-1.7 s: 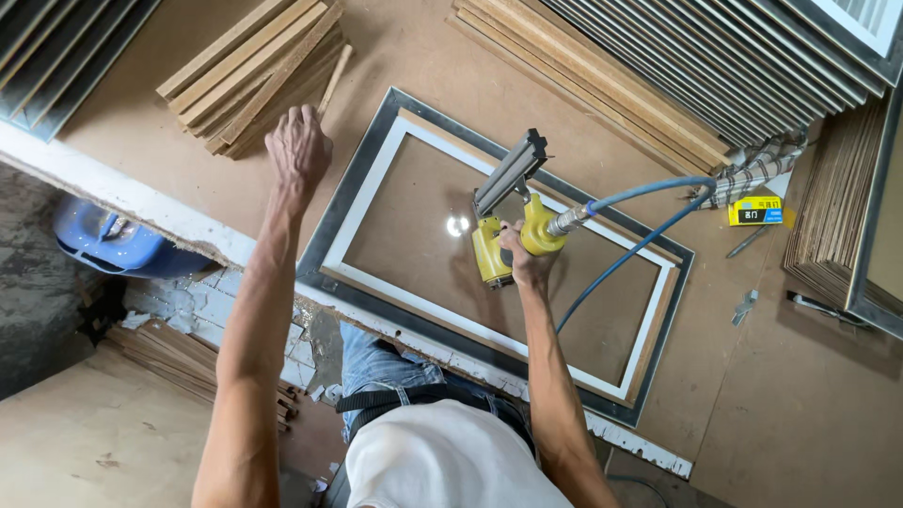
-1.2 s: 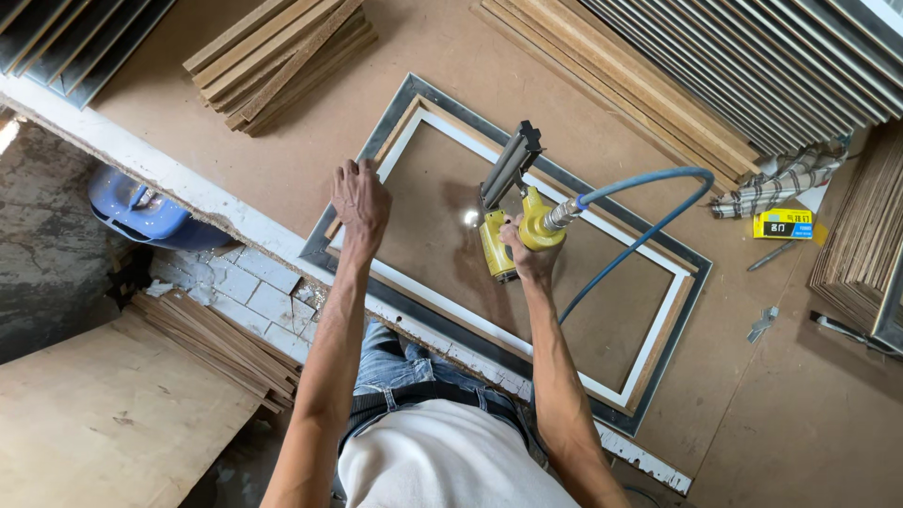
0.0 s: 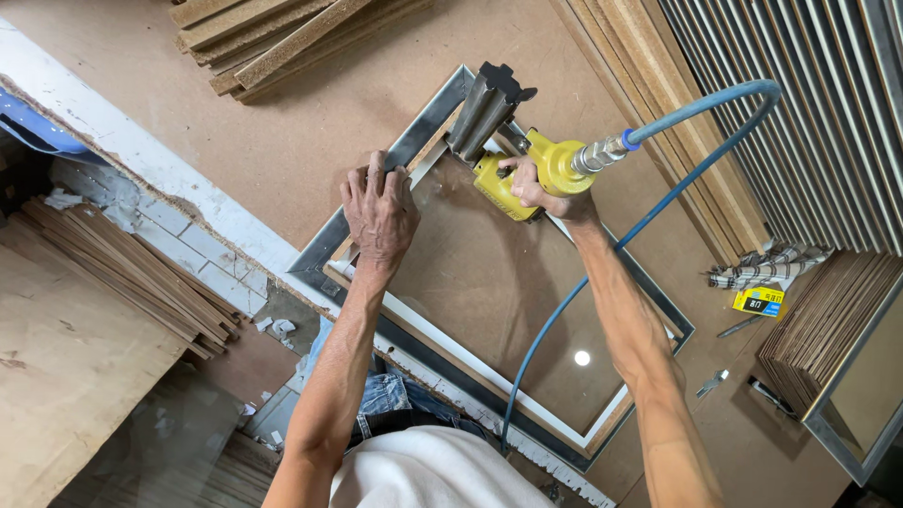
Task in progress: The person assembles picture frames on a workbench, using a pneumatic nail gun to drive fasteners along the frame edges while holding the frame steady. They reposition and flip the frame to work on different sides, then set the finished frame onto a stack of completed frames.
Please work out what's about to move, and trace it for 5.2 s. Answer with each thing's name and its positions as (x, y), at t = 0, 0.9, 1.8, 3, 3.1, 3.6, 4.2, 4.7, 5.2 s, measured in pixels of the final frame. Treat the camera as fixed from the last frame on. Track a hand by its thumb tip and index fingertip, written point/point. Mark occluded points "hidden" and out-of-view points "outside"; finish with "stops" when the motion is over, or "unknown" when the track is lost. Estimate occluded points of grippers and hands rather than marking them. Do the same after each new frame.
yellow pneumatic nail gun: (518, 155) (499, 192) (453, 238) (653, 488) stops
gray picture frame with glass: (492, 275) (492, 275) (492, 275) (477, 275) (481, 284) (523, 274) outside outside outside
short wooden strip: (392, 192) (398, 187) (394, 192) (353, 146) (355, 155) (364, 193) outside outside outside
left hand: (404, 181)/(399, 172) (401, 191)/(399, 166) (374, 231)/(358, 215) (344, 173)/(339, 162) (351, 149)/(354, 153) (350, 176)/(368, 152) outside outside outside
right hand: (516, 187)/(533, 194) (504, 227)/(513, 232) (455, 273)/(463, 275) (642, 479)/(620, 466) (570, 463)/(548, 453) (594, 387)/(589, 354) outside outside (581, 78)/(590, 76)

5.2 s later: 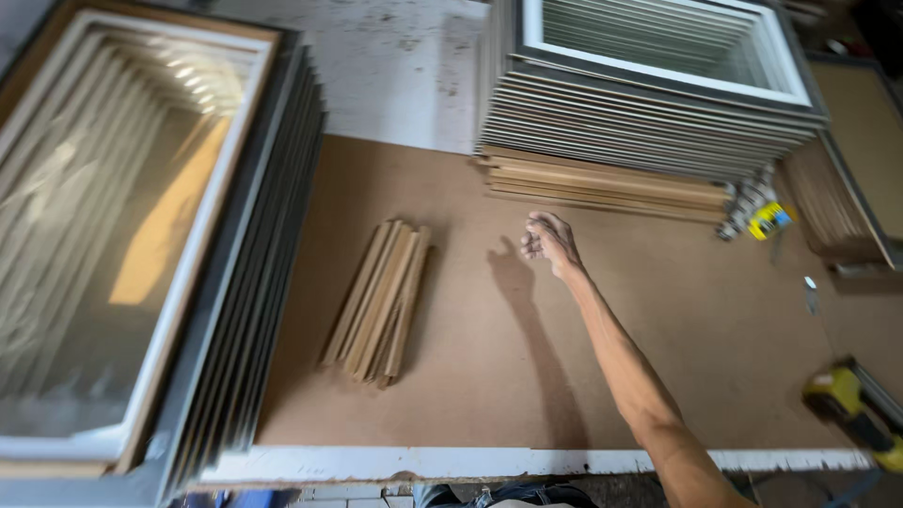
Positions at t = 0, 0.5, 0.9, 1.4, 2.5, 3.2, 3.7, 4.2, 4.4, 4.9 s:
yellow pneumatic nail gun: (855, 409) (855, 409) (855, 409) (855, 409) (855, 409) (855, 409) (873, 417) (878, 384) (861, 377) (862, 375)
gray picture frame with glass: (656, 40) (656, 40) (629, 41) (629, 51) (637, 332) (607, 345) stops
long wooden strip: hidden hidden hidden hidden hidden (598, 215) (596, 216) (585, 225) (565, 241) (584, 288)
left hand: (189, 451)/(124, 479) (486, 364)/(470, 351) (469, 338)/(454, 332) (466, 358)/(458, 353) (488, 287)/(463, 305) (527, 288)/(522, 280) (582, 220)/(587, 210) (576, 218)/(582, 212) (561, 236)/(563, 230) (569, 292)/(578, 281)
right hand: (529, 221)/(531, 213) (809, 180)/(808, 174) (816, 101)/(813, 108) (796, 127)/(797, 132) (778, 460)/(772, 432) (840, 441)/(834, 446) (876, 421)/(872, 425) (866, 396)/(873, 392) (848, 385)/(855, 380) (850, 382)/(870, 379)

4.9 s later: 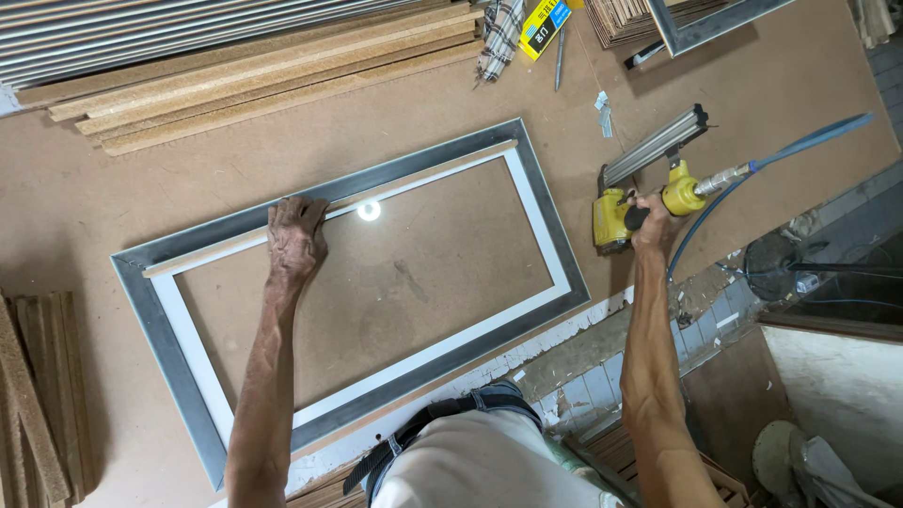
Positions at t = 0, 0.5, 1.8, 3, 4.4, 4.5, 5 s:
yellow pneumatic nail gun: (649, 190) (643, 188) (514, 173) (419, 218) (387, 328) (389, 333) (347, 296)
long wooden strip: (336, 207) (337, 205) (325, 225) (337, 209) (361, 209) (361, 209) (365, 201)
left hand: (321, 220)/(325, 202) (343, 212)/(334, 197) (455, 174)/(451, 165) (329, 220)/(325, 205) (309, 227)/(309, 213) (305, 231)/(305, 218) (259, 269)/(265, 248)
right hand: (646, 194)/(665, 182) (640, 196)/(657, 183) (527, 201)/(535, 191) (442, 233)/(449, 222) (399, 328)/(407, 318) (397, 330)/(406, 319) (378, 301)/(384, 284)

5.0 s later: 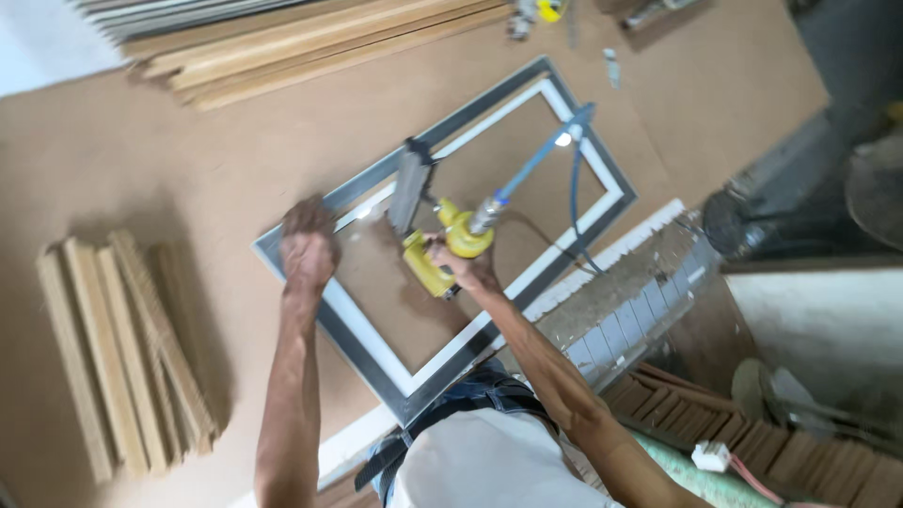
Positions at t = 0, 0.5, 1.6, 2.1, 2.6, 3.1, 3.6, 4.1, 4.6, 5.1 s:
yellow pneumatic nail gun: (437, 229) (418, 224) (446, 205) (418, 202) (401, 215) (340, 199) (336, 202) (378, 253) (388, 290) (408, 275)
short wooden strip: hidden (178, 339) (173, 320) (259, 319) (311, 303) (321, 301) (323, 302) (327, 305) (330, 311) (321, 304)
left hand: (325, 228)/(330, 208) (341, 221)/(340, 215) (202, 301)/(188, 304) (266, 337)/(259, 328) (325, 316)/(311, 308) (329, 308)/(319, 309) (333, 311)/(323, 309) (343, 321)/(325, 322) (360, 339)/(341, 347) (354, 351)/(340, 352)
right hand: (437, 251)/(440, 235) (422, 246)/(428, 231) (457, 224)/(460, 203) (429, 216)/(430, 202) (413, 232)/(412, 221) (370, 205)/(381, 200) (367, 207)/(372, 203) (410, 259)/(407, 257) (418, 292)/(426, 288) (440, 279)/(446, 275)

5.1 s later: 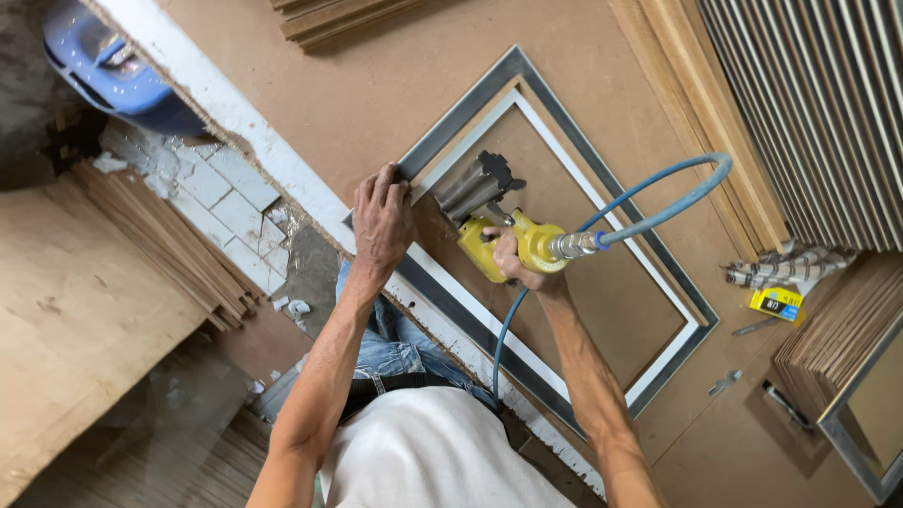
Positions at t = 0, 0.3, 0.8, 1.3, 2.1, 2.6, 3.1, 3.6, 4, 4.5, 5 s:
yellow pneumatic nail gun: (502, 226) (580, 311) (638, 492) outside outside (647, 495) (640, 497) (644, 488) (644, 467) (647, 383) (642, 361)
gray picture frame with glass: (533, 257) (551, 259) (598, 258) (657, 256) (551, 258) stops
long wooden strip: (615, 209) (615, 209) (603, 267) (589, 338) (492, 346) stops
short wooden strip: (444, 152) (445, 134) (592, 247) (765, 380) (663, 386) stops
long wooden strip: hidden hidden hidden hidden (681, 152) (614, 170) (593, 206) (576, 217) (575, 217) (547, 208) (536, 205)
long wooden strip: hidden hidden hidden hidden (686, 147) (647, 151) stops
left hand: (399, 196)/(398, 183) (414, 166)/(415, 125) unknown
right hand: (505, 259)/(511, 264) (570, 336)/(576, 335) (623, 495)/(633, 503) outside outside outside outside outside (617, 484)/(623, 492) (628, 393)/(634, 401) (625, 374)/(636, 380)

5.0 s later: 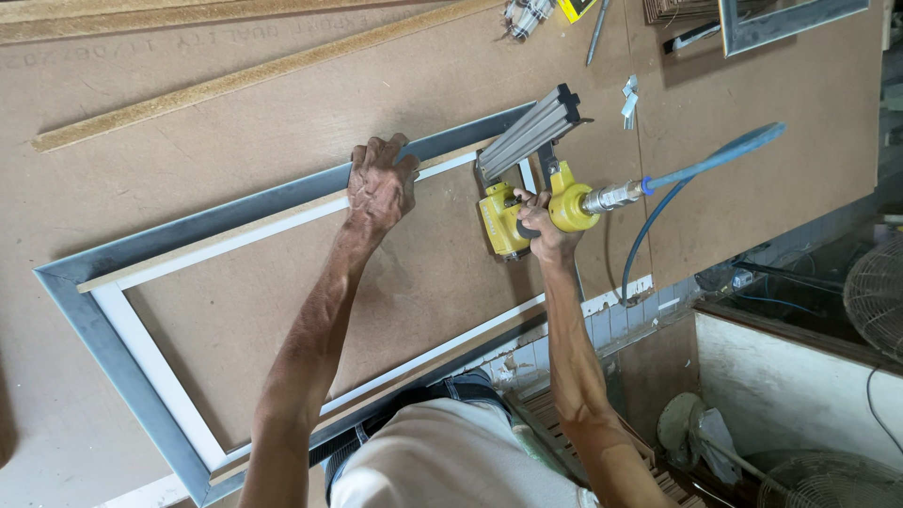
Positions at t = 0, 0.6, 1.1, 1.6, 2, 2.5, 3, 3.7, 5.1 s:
yellow pneumatic nail gun: (529, 186) (513, 204) (441, 213) (436, 219) (390, 269) (352, 261) (327, 269) (374, 258) (325, 240)
long wooden strip: (303, 212) (304, 211) (300, 204) (304, 202) (317, 216) (337, 200) (350, 197) (330, 197) (330, 197)
left hand: (413, 176)/(413, 164) (411, 175)/(415, 163) (347, 191)/(346, 180) (328, 192)/(333, 179) (179, 245)/(180, 232) (245, 224)/(251, 205) (266, 235)/(263, 212) (176, 258)/(164, 230) (168, 313)/(158, 305)
right hand: (531, 212)/(541, 207) (511, 232)/(522, 230) (444, 242)/(453, 233) (440, 250)/(446, 251) (387, 298)/(396, 286) (350, 286)/(358, 271) (325, 296)/(332, 293) (378, 285)/(388, 265) (342, 258)/(344, 249)

